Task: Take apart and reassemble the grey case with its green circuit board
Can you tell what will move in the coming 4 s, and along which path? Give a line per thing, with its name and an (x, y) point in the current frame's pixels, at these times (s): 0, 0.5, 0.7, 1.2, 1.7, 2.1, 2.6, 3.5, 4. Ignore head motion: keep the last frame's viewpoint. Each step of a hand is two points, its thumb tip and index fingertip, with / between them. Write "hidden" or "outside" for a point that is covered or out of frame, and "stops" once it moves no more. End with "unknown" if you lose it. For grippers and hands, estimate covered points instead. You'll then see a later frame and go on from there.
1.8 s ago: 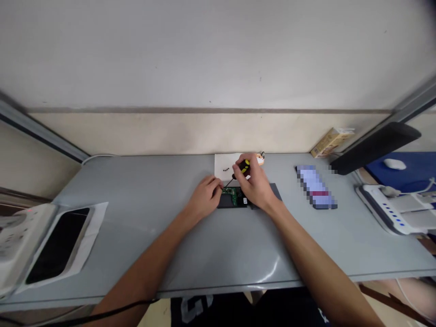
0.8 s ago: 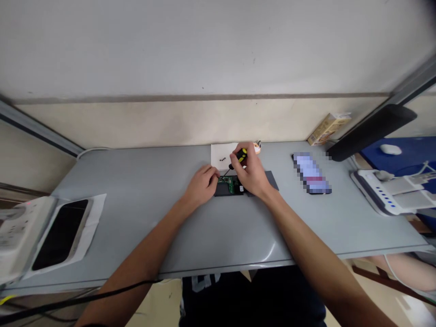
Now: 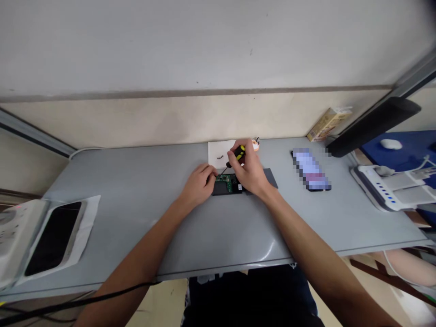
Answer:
black and yellow screwdriver: (234, 158) (234, 158) (235, 158) (235, 157) (239, 153) (259, 147) (297, 134) (275, 150) (268, 153)
green circuit board: (230, 183) (230, 183) (230, 183) (230, 183) (230, 183) (230, 183) (230, 183) (228, 173) (239, 212)
small black screw: hidden hidden hidden hidden hidden (219, 165) (229, 162) (242, 156) (242, 156)
left hand: (213, 175)/(217, 178) (212, 175)/(217, 178) (212, 175)/(217, 178) (211, 175)/(216, 178) (218, 176)/(220, 175) (220, 167)/(221, 168) (235, 156)/(233, 156) (235, 184)/(230, 157) (243, 222)/(246, 201)
right hand: (230, 154)/(233, 152) (231, 154)/(233, 152) (231, 154)/(234, 152) (231, 154)/(233, 152) (237, 148)/(241, 146) (259, 137)/(263, 137) (293, 132)/(289, 122) (270, 152)/(263, 147) (267, 141)/(260, 145)

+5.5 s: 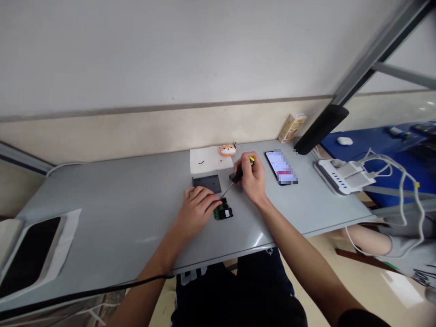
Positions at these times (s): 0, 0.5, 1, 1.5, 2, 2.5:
black and yellow screwdriver: (239, 175) (257, 160) (259, 159) (240, 166) (311, 158) (247, 158)
left hand: (219, 202)/(219, 203) (220, 158)/(219, 159) (217, 203)/(219, 188) (190, 197)/(211, 192) (196, 186)/(202, 183) (215, 200)/(217, 193)
right hand: (245, 156)/(242, 162) (264, 149)/(259, 154) (269, 148)/(265, 154) (251, 154)/(247, 160) (352, 150)/(329, 151) (240, 156)/(237, 153)

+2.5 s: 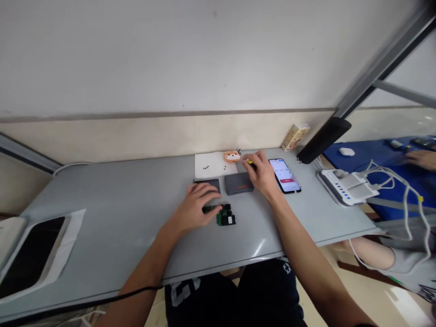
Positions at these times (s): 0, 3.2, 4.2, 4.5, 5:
black and yellow screwdriver: (252, 164) (238, 174) (239, 176) (238, 175) (240, 181)
left hand: (219, 205)/(221, 199) (147, 176)/(151, 174) (186, 187)/(194, 183) (191, 186)/(198, 186) (190, 184)/(197, 182)
right hand: (245, 162)/(242, 160) (234, 175)/(233, 172) (234, 174)/(232, 173) (234, 174)/(231, 173) (235, 183)/(229, 181)

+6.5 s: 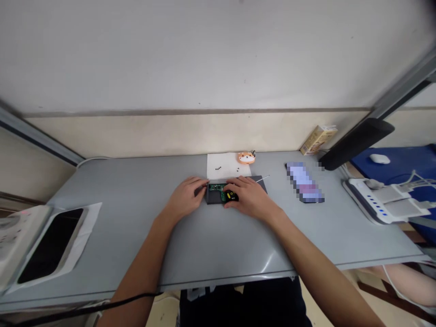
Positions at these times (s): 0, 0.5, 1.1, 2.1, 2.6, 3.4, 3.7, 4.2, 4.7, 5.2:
black and yellow screwdriver: (234, 194) (280, 168) (257, 167) (254, 173) (252, 173) (254, 173) (251, 172) (249, 173) (238, 171) (245, 167)
small black screw: (237, 171) (237, 171) (238, 169) hidden hidden (234, 186) hidden hidden hidden hidden
left hand: (205, 187)/(212, 183) (229, 199)/(230, 179) (230, 200)/(229, 181) (225, 190)/(224, 186) (221, 186)/(221, 188) (231, 197)/(230, 185) (231, 201)/(231, 181) (230, 200)/(231, 185) (231, 200)/(229, 193) (230, 199)/(228, 196)
right hand: (225, 205)/(223, 191) (301, 151)/(279, 159) (256, 160)/(252, 165) (261, 157)/(253, 170) (258, 159)/(251, 171) (248, 168)/(253, 165) (242, 171)/(248, 169) (241, 171)/(247, 171) (226, 174)/(233, 172) (234, 163)/(242, 166)

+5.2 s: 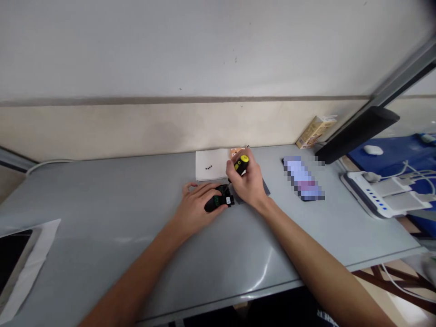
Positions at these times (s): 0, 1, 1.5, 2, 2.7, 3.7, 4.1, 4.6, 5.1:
black and yellow screwdriver: (240, 167) (245, 170) (251, 167) (246, 167) (243, 170) (250, 166) (251, 166) (242, 166) (242, 163)
right hand: (227, 163)/(236, 166) (237, 155)/(243, 161) (247, 150)/(244, 161) (250, 147)/(239, 159) (237, 153)/(244, 163) (248, 146)/(243, 156) (245, 148)/(247, 158) (251, 145)/(240, 156) (241, 153)/(242, 156)

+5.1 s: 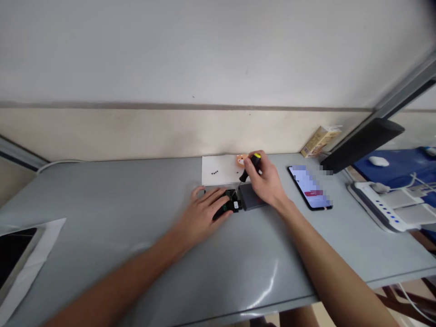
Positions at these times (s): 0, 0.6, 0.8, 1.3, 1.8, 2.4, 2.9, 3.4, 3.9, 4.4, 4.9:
black and yellow screwdriver: (250, 168) (257, 161) (245, 168) (244, 169) (239, 174) (234, 176) (227, 172) (231, 175) (233, 176) (236, 173) (229, 171)
small black screw: (237, 173) (227, 175) (214, 187) (214, 188) (213, 193) (212, 195) hidden hidden hidden hidden hidden
left hand: (229, 211)/(231, 202) (205, 188)/(209, 186) (213, 191)/(214, 187) (214, 190)/(215, 191) (200, 187)/(206, 183) (204, 193)/(211, 196) stops
right hand: (249, 158)/(249, 161) (263, 152)/(262, 156) (254, 157)/(251, 160) (252, 157)/(250, 162) (244, 164)/(244, 165) (235, 170)/(237, 169) (218, 161)/(221, 158) (226, 155)/(234, 163) (227, 156)/(230, 164) (237, 153)/(232, 163) (234, 154)/(225, 160)

